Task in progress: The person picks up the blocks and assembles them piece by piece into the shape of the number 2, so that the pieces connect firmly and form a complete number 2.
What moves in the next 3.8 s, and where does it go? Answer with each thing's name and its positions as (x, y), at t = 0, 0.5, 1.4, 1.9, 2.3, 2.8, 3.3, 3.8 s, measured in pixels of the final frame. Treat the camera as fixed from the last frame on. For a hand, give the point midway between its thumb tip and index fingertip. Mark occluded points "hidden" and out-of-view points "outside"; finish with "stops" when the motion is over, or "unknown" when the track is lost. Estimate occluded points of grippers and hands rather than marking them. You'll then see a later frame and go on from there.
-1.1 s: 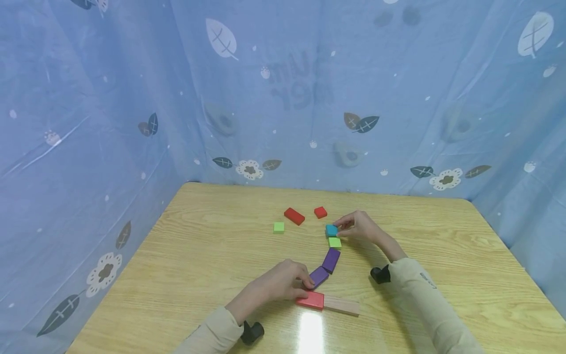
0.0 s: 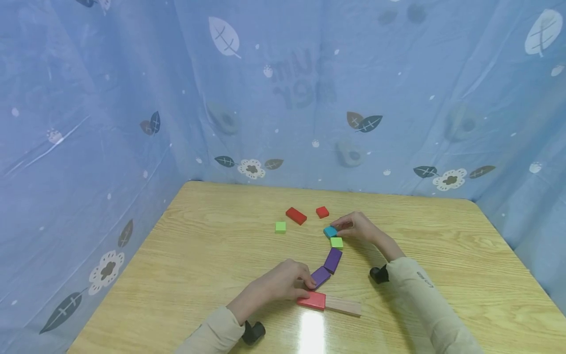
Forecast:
right hand: (336, 232) (344, 203) (332, 209) (325, 213) (329, 208) (335, 207) (331, 211) (321, 219)

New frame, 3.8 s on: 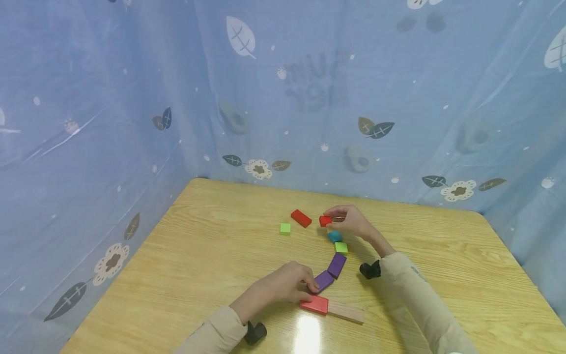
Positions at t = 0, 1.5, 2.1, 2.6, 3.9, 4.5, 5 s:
left hand: (317, 299) (317, 300) (317, 299) (317, 299) (319, 293) (302, 211) (296, 216)
right hand: (327, 223) (324, 227) (330, 217) (355, 226) (360, 320) stops

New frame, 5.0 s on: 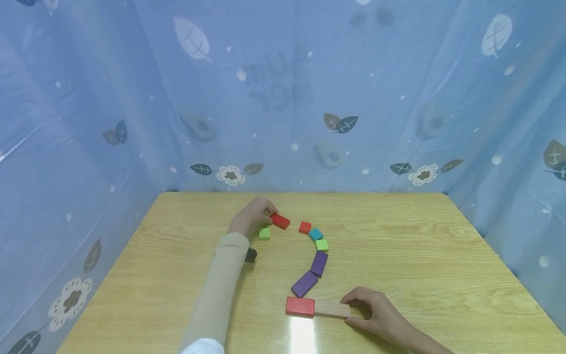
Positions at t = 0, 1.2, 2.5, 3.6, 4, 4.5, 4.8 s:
long red rectangular block: (279, 220) (284, 221) (286, 225) stops
left hand: (274, 218) (281, 224) (282, 230) (285, 234) (285, 233) (280, 222) (265, 234)

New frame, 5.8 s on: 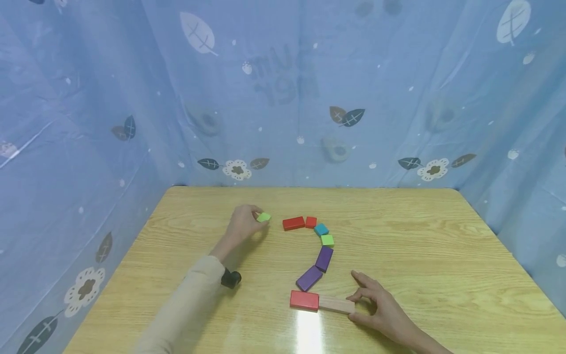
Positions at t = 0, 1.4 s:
small lime green square block: (264, 217) (282, 230)
left hand: (267, 219) (285, 236)

